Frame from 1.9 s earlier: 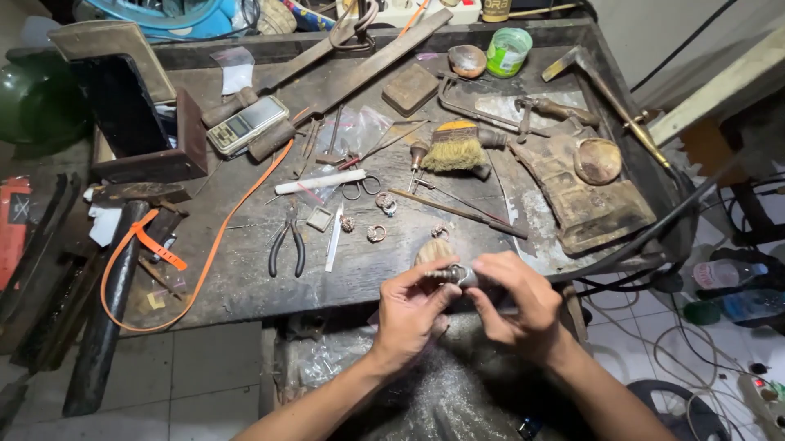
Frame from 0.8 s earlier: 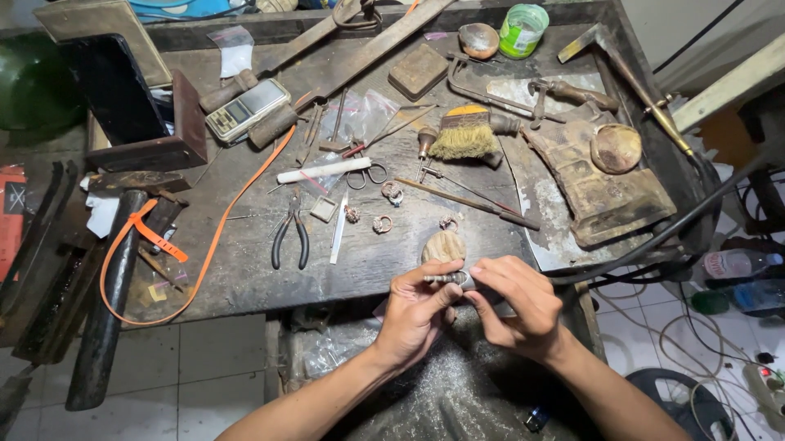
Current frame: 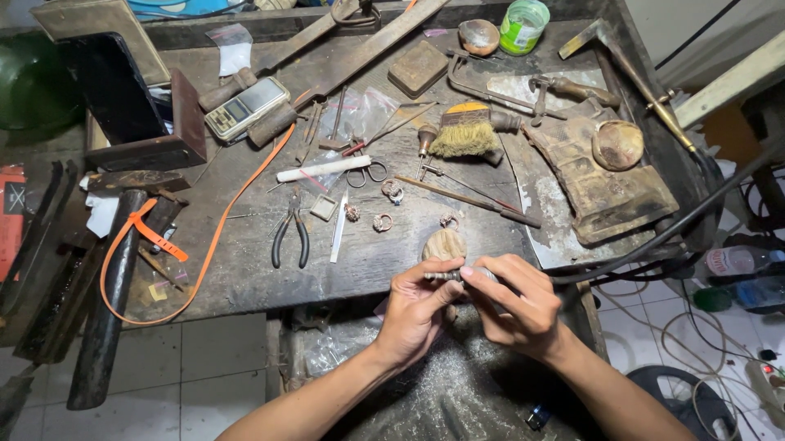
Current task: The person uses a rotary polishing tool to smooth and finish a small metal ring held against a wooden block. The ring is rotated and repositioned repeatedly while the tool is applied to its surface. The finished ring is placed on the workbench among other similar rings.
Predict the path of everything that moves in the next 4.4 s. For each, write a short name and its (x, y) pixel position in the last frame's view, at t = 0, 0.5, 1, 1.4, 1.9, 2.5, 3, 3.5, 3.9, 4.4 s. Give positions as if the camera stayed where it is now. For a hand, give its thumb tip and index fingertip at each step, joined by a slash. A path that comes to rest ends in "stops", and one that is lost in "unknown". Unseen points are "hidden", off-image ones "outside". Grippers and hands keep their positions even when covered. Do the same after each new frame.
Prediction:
left hand: (459, 289)/(457, 264) (468, 285)/(464, 256) (441, 268)/(437, 269) (443, 268)/(437, 264) (448, 271)/(440, 270) (450, 270)/(444, 265) (446, 267)/(444, 265) (442, 266)/(441, 266) (447, 270)/(446, 270) (439, 273)/(439, 261)
right hand: (468, 285)/(464, 271) (473, 278)/(465, 270) (470, 274)/(467, 264) (459, 264)/(458, 266) (455, 273)/(469, 274) (456, 261)/(462, 266) (458, 267)/(458, 270) (448, 289)/(454, 283) (447, 266)/(452, 274) (610, 167)/(654, 133)

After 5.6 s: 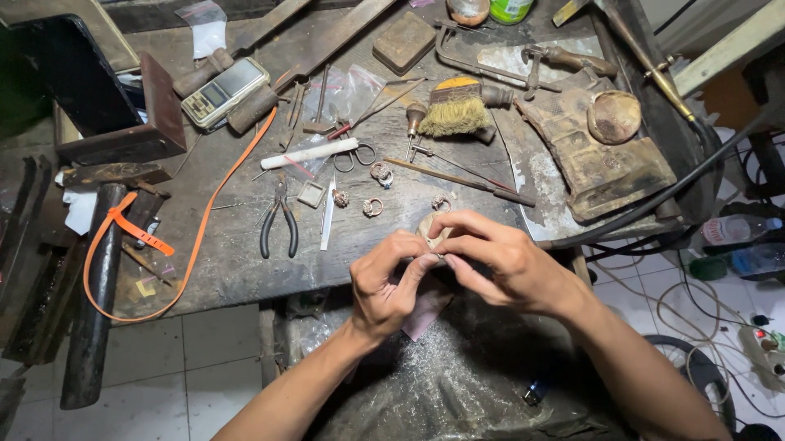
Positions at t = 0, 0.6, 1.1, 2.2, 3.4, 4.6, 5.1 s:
grey rotary tool handpiece: (483, 251) (485, 252) (487, 253) (496, 249) (506, 249) stops
left hand: (435, 250)/(431, 261) (441, 254)/(434, 258) (444, 258)/(442, 262) (444, 262)/(452, 262) (437, 269)/(448, 257) (448, 272)/(457, 266) (444, 265)/(453, 263)
right hand: (447, 252)/(439, 252) (444, 253)/(447, 258) (445, 256)/(447, 269) (464, 250)/(460, 251) (451, 268)/(456, 260) (487, 278)/(477, 277) (484, 278)/(478, 298)

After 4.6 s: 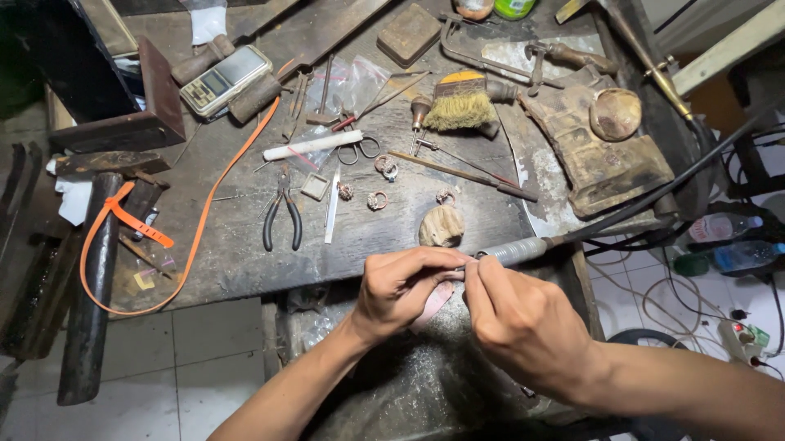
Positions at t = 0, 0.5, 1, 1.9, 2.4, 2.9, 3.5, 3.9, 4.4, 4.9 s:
left hand: (450, 269)/(460, 263) (446, 262)/(455, 260) (443, 267)/(457, 260) (439, 260)/(450, 254) (454, 276)/(459, 258) (456, 276)/(456, 255) (434, 261)/(454, 253) (456, 280)/(465, 262) (451, 264)/(458, 260) (449, 250)/(450, 246)
right hand: (490, 275)/(479, 274) (486, 275)/(479, 295) (484, 260)/(487, 287) (463, 264)/(461, 252) (469, 260)/(474, 256) (469, 271)/(474, 257) (469, 265)/(472, 252) (474, 264)/(474, 262) (641, 179)/(640, 193) (484, 263)/(482, 236)

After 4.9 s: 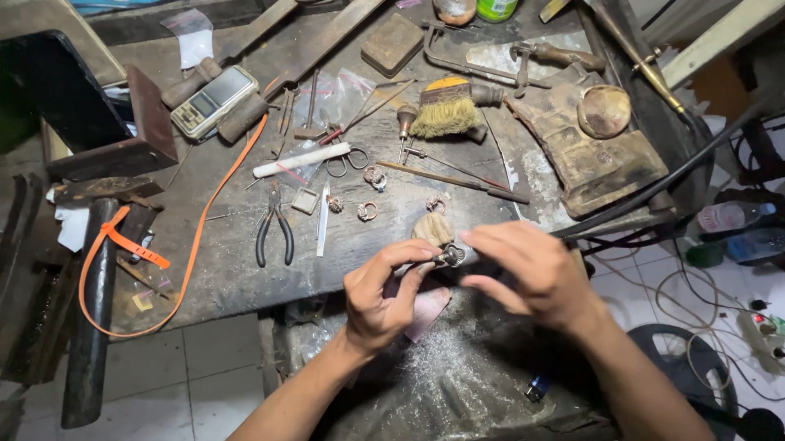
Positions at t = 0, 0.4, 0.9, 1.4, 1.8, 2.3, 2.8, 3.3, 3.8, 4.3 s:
grey rotary tool handpiece: (481, 251) (506, 227) stops
ornate metal ring: (435, 205) (435, 205) (438, 210) (451, 216) stops
left hand: (432, 260)/(432, 256) (408, 215)/(416, 202) (435, 211)/(438, 201) (443, 213)/(450, 194) (441, 213)/(450, 198) (442, 215)/(453, 199) stops
right hand: (471, 270)/(467, 243) (504, 238)/(506, 213) (502, 233)/(500, 214) (506, 235)/(504, 224) (503, 234)/(500, 221) stops

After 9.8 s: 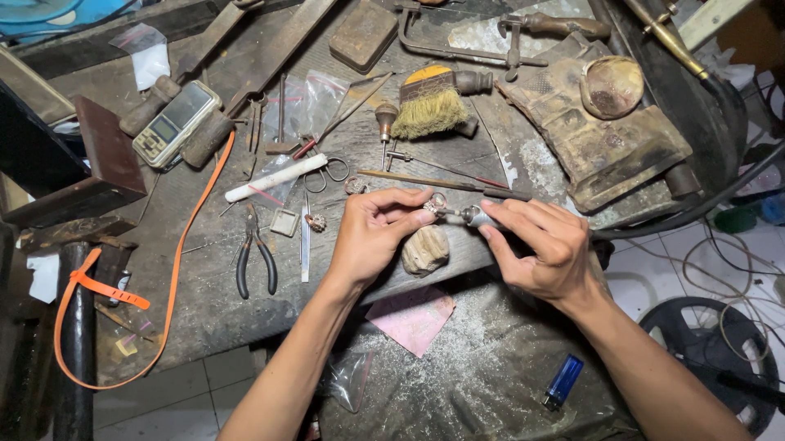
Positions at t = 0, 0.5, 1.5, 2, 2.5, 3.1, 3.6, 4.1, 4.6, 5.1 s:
left hand: (432, 215)/(427, 197) (432, 215)/(427, 198) (433, 216)/(432, 196) (432, 214)/(436, 192) (422, 203)/(432, 180) (430, 210)/(427, 187) (430, 211)/(432, 192) (418, 211)/(429, 188) (424, 208)/(427, 183) (430, 215)/(431, 187)
right hand: (483, 222)/(480, 208) (484, 218)/(483, 206) (487, 218)/(486, 206) (488, 225)/(488, 212) (497, 221)/(498, 206) (495, 218)/(496, 203) (491, 225)/(491, 211) stops

